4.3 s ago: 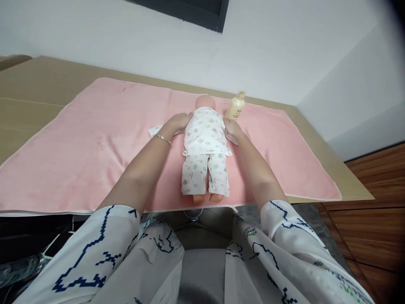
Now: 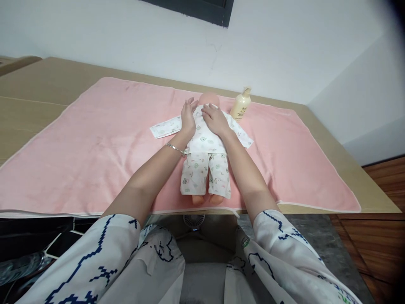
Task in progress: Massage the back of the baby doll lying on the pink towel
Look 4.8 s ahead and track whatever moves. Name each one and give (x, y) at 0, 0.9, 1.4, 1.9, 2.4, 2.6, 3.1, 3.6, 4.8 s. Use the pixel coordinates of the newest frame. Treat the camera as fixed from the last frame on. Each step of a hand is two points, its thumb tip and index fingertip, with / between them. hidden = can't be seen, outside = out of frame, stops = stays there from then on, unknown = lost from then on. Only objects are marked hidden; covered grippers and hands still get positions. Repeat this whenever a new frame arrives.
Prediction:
right hand: (203, 111)/(201, 110) (203, 116)/(205, 109) (212, 115)/(214, 116) (212, 114)/(215, 114) (214, 112)/(213, 116) (212, 115)/(213, 119) (216, 112)/(214, 118) (216, 114)/(215, 112) (211, 115)/(211, 119)

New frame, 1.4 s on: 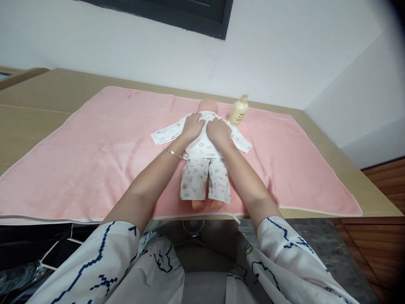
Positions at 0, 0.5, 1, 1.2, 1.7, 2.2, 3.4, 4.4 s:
left hand: (204, 121)/(204, 116) (204, 121)/(204, 121) (205, 123)/(204, 125) (207, 120)/(205, 121) (207, 121)/(204, 120) (208, 122)/(204, 120) (205, 122)/(202, 124) (207, 118)/(203, 120)

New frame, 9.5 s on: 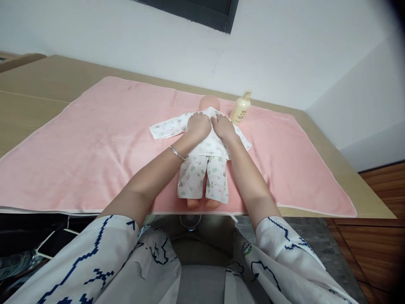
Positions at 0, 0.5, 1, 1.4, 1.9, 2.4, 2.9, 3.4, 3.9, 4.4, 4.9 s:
left hand: (209, 120)/(206, 122) (208, 118)/(204, 120) (206, 115)/(204, 117) (208, 117)/(204, 117) (207, 117)/(204, 119) (206, 117)/(205, 119) (208, 119)/(207, 120) (204, 117)/(203, 117) (204, 117)/(204, 118) (206, 118)/(204, 117) (204, 116)/(204, 113)
right hand: (213, 116)/(214, 119) (216, 117)/(213, 121) (211, 116)/(211, 121) (214, 117)/(214, 119) (214, 118)/(214, 120) (213, 119)/(213, 120) (214, 116)/(214, 118) (210, 118)/(211, 120) (210, 120)/(213, 121) (210, 117)/(213, 116) (213, 112)/(214, 108)

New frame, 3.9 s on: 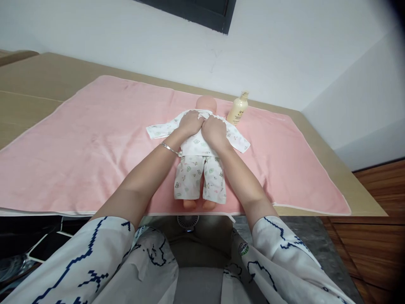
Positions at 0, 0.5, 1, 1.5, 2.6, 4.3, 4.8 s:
left hand: (202, 117)/(201, 118) (203, 118)/(202, 116) (201, 116)/(201, 112) (199, 112)/(195, 106) (205, 86)/(215, 89) (218, 104)/(225, 87) (176, 67)/(182, 53)
right hand: (207, 119)/(210, 120) (208, 117)/(211, 116) (210, 112)/(212, 108) (205, 117)/(205, 109) (242, 91)/(247, 77) (223, 87)/(211, 67) (191, 108)/(183, 71)

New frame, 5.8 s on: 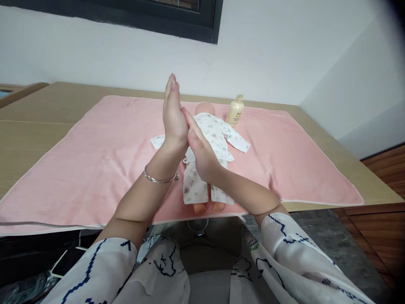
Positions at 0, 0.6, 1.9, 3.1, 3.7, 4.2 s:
left hand: (171, 83)/(175, 70) (180, 94)/(188, 86) (194, 119)/(198, 118) (199, 124)/(200, 121) (199, 127)/(199, 121) (201, 124)/(201, 119)

